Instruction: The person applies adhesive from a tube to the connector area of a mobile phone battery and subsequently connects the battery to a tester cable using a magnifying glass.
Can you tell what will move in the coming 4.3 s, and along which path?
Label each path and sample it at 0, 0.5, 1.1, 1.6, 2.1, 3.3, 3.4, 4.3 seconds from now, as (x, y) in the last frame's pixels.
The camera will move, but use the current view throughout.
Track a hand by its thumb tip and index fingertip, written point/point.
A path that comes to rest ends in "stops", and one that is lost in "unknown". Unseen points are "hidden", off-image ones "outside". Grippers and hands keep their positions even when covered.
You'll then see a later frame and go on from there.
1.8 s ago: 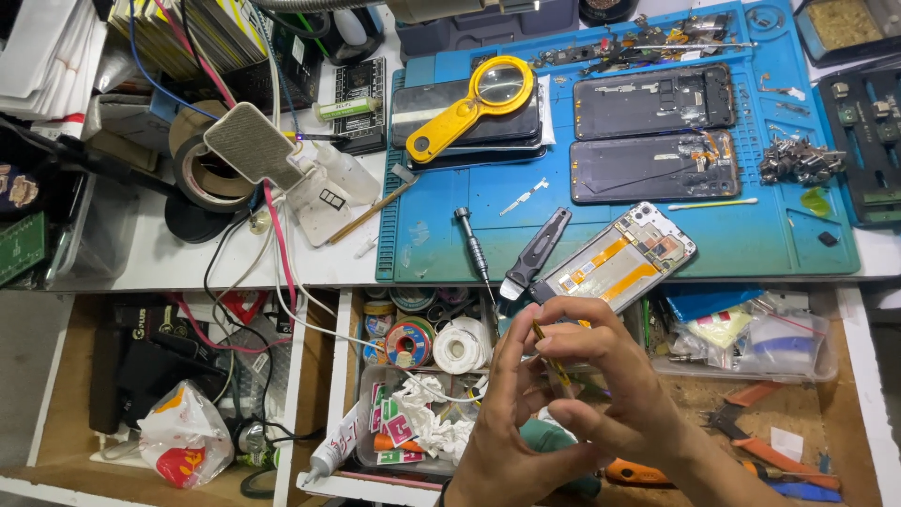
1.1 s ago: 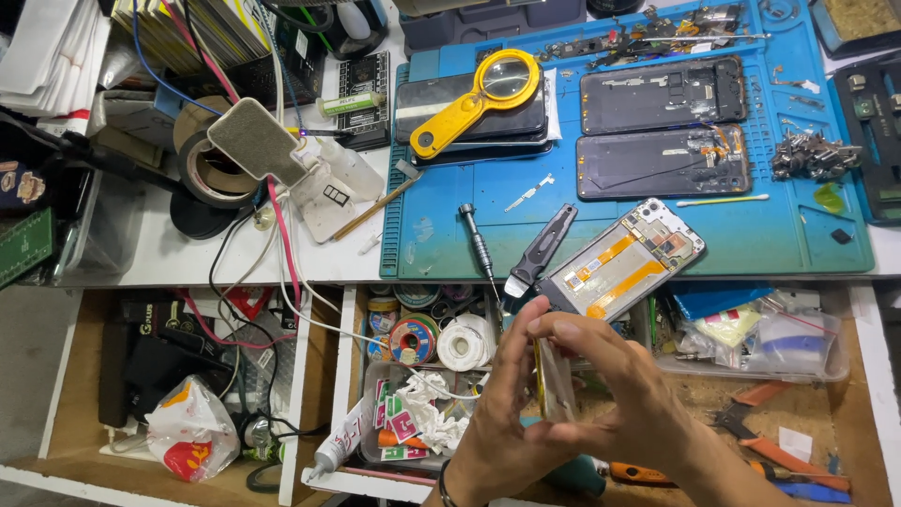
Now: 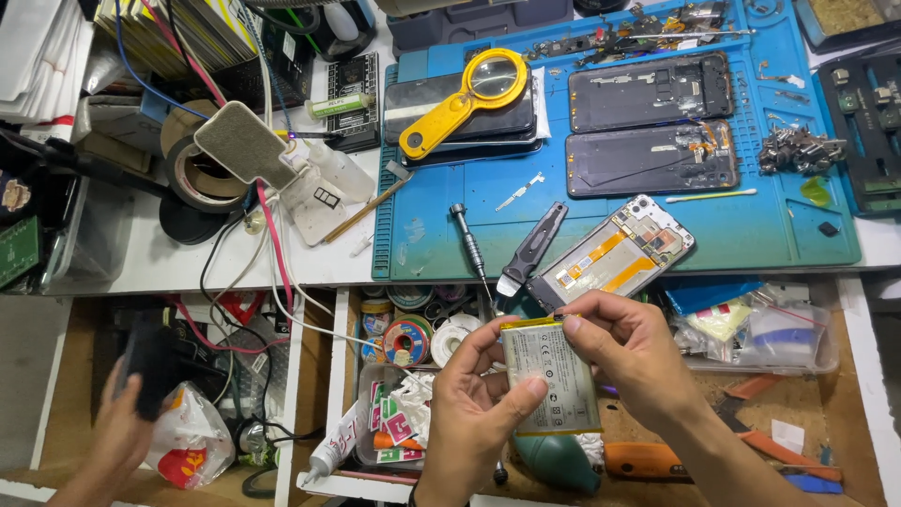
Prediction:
silver phone battery with yellow edges: (550, 377) (557, 402) (561, 408) (556, 411) (562, 415) (551, 410) stops
left hand: (539, 382)/(517, 322) (529, 342)/(540, 338) (535, 342)/(540, 343) (532, 345)/(537, 346) stops
right hand: (567, 322)/(556, 329) (552, 345)/(550, 355) (552, 347)/(553, 363) (553, 343)/(557, 370) (554, 343)/(561, 368) (550, 343)/(552, 372) stops

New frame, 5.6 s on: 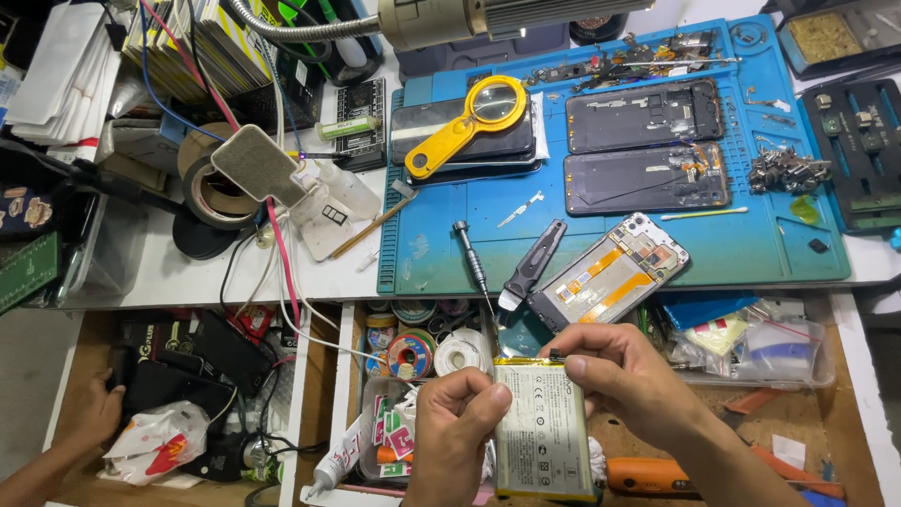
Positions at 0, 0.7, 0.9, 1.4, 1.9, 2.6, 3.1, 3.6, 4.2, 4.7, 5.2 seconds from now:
silver phone battery with yellow edges: (542, 428) (546, 425) (544, 425) (542, 395) (539, 412) (539, 411) (539, 411) (551, 357) (567, 339) (598, 332) (607, 339)
left hand: (506, 388)/(497, 418) (513, 389)/(504, 417) (510, 387)/(501, 414) (502, 374)/(505, 397) (522, 364)/(490, 293) (526, 359)/(492, 286) (526, 361)/(489, 287) (554, 390)/(482, 301) (593, 422)/(516, 317) (276, 246)/(234, 177) (251, 107)/(257, 128)
right hand: (565, 364)/(542, 366) (583, 329)/(550, 368) (579, 315)/(549, 343) (559, 357)/(523, 374) (531, 373)/(545, 405) (530, 375)/(570, 403) (530, 375)/(565, 404) (568, 333)/(541, 337) (570, 333)/(545, 315) (605, 315)/(589, 296) (612, 311)/(596, 294)

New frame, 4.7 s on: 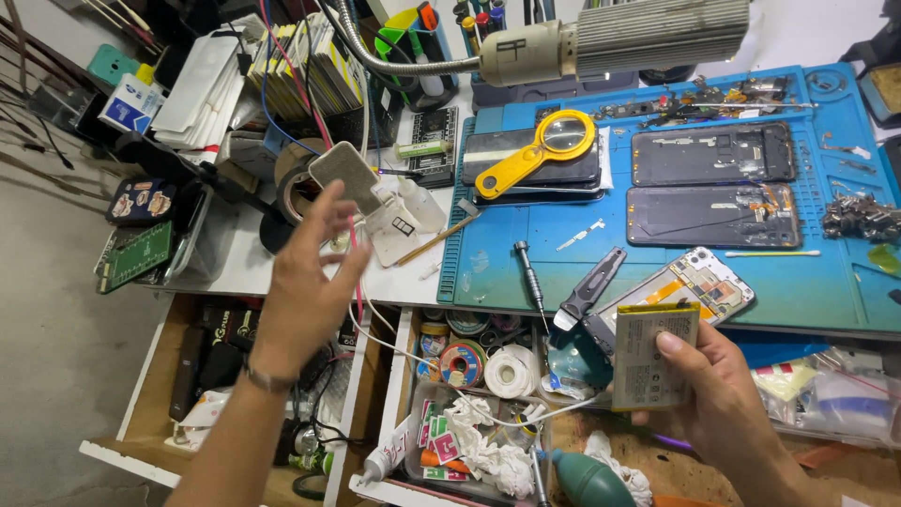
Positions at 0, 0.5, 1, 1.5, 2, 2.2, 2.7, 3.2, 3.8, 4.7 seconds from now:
silver phone battery with yellow edges: (655, 358) (662, 367) (669, 360) (660, 362) (639, 363) (629, 362) (493, 277) (403, 208) (383, 202) (397, 150)
black battery tester board with yellow plug and blue cable: (400, 173) (401, 169) (402, 165) (367, 103) (367, 109) (354, 105) (338, 111) (342, 105) (343, 108) (335, 106)
left hand: (368, 245)/(341, 183) (351, 126)/(351, 144) (372, 151)/(372, 143) (334, 109)/(334, 111) (336, 123)/(334, 138) (327, 120)/(326, 144) (315, 124)/(320, 143) (320, 122)/(325, 140) (318, 124)/(321, 144) (345, 200)/(326, 222)
right hand: (664, 341)/(647, 322) (670, 339)/(653, 322) (679, 328)/(666, 312) (666, 334)/(651, 325) (643, 344)/(625, 339) (629, 342)/(608, 331) (493, 254)/(480, 249) (409, 159)/(396, 188) (391, 161)/(388, 197) (377, 97)/(369, 126)

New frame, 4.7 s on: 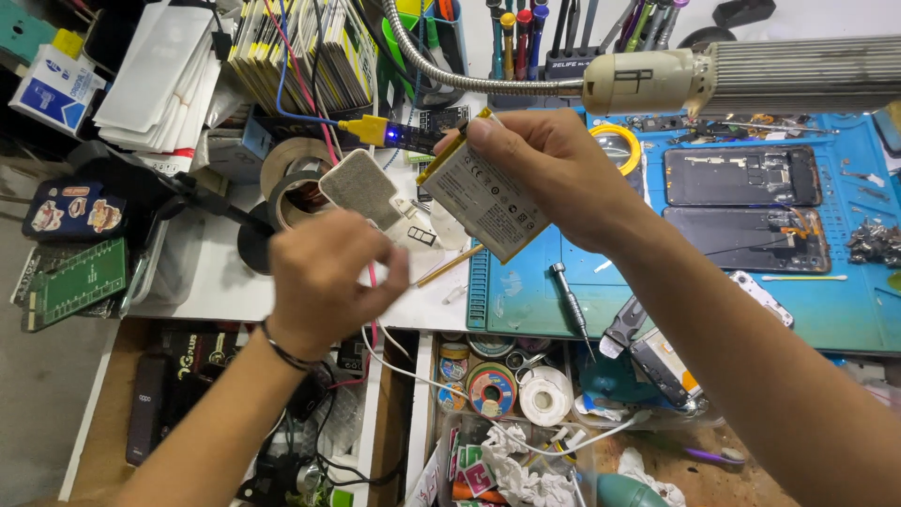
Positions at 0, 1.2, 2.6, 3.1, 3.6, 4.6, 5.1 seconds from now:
silver phone battery with yellow edges: (483, 190) (485, 225) (509, 207) (503, 199) (505, 195) (511, 192) (513, 193)
yellow magnifying glass: (602, 158) (294, 346) (395, 254) (397, 256) (404, 266) (407, 265) (414, 265)
black battery tester board with yellow plug and blue cable: (418, 139) (416, 171) (449, 180) stops
left hand: (401, 241)/(378, 268) (284, 408)/(282, 321) (390, 291)/(372, 242) (382, 287)/(374, 245) (399, 294)/(383, 254) (404, 291)/(385, 250) (400, 292)/(391, 250)
right hand: (473, 131)/(438, 155) (478, 176)/(452, 198) (512, 186)/(490, 204) (505, 182)/(482, 205) (505, 179)/(484, 206) (512, 181)/(490, 205) (511, 183)/(495, 213)

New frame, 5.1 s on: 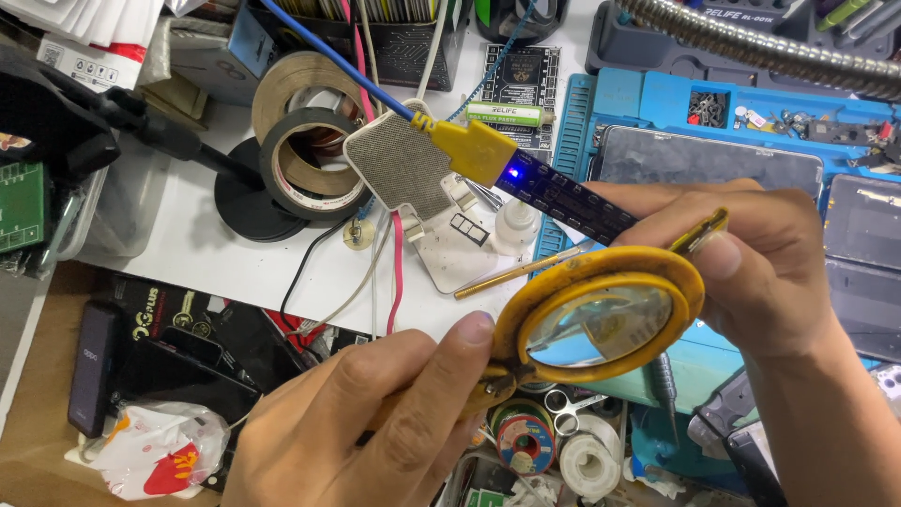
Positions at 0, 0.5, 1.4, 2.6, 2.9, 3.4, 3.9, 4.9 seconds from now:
silver phone battery with yellow edges: (681, 248) (692, 246) (673, 272) (651, 276) (656, 265) (564, 225) (517, 208) (531, 202)
yellow magnifying glass: (512, 372) (495, 366) (479, 424) (564, 363) stops
black battery tester board with yellow plug and blue cable: (563, 196) (567, 194) (585, 180) (561, 186) (569, 178) (569, 65) (561, 61) (565, 80)
left hand: (467, 387)/(472, 332) (455, 373)/(454, 324) (426, 447)/(468, 389) (525, 215)/(555, 143) (499, 172)/(570, 150) (483, 103)/(530, 75) (494, 106)/(528, 94) (496, 118)/(534, 120)
right hand: (704, 244)/(622, 258) (712, 241)/(628, 258) (726, 218)/(639, 238) (687, 221)/(610, 246) (692, 198)/(611, 221) (594, 148)/(524, 144) (550, 134)/(497, 136) (553, 126)/(536, 183)

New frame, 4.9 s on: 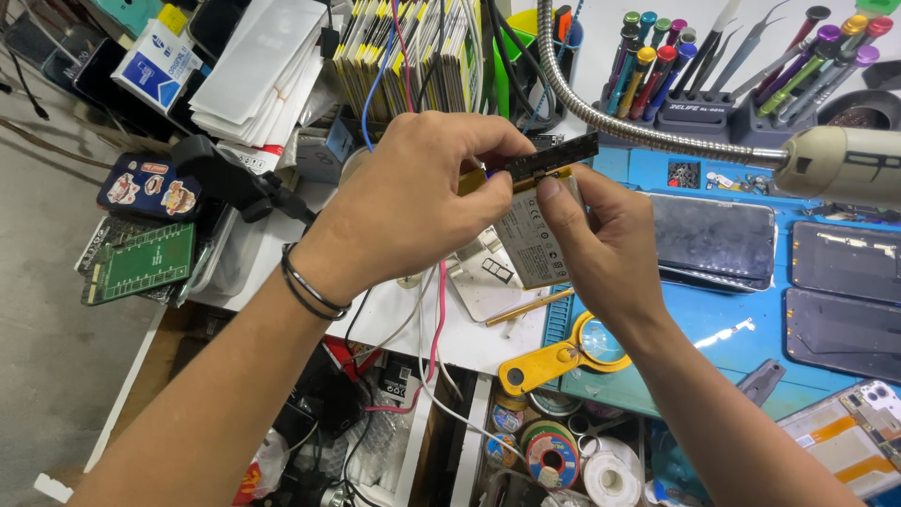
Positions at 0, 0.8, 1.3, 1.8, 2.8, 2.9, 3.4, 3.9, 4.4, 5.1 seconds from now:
silver phone battery with yellow edges: (535, 230) (537, 233) (536, 231) (536, 230) (536, 230) (537, 229) (526, 230) (492, 226) (445, 205) (465, 228)
black battery tester board with yellow plug and blue cable: (546, 158) (546, 158) (545, 157) (543, 157) (542, 161) (543, 159) (526, 160) (489, 156) (444, 143) (468, 177)
left hand: (509, 178)/(532, 180) (533, 174)/(523, 174) (528, 174)/(519, 174) (531, 169)/(524, 163) (528, 173)/(519, 168) (528, 172)/(520, 169) (515, 175)/(513, 170) (478, 173)/(476, 167) (428, 157)/(422, 161) (447, 184)/(449, 184)
right hand: (544, 183)/(538, 219) (543, 183)/(569, 236) (543, 183)/(559, 229) (541, 181)/(563, 234) (538, 192)/(548, 227) (536, 190)/(540, 221) (523, 191)/(515, 211) (489, 193)/(533, 228) (439, 191)/(461, 206) (462, 217)/(455, 195)

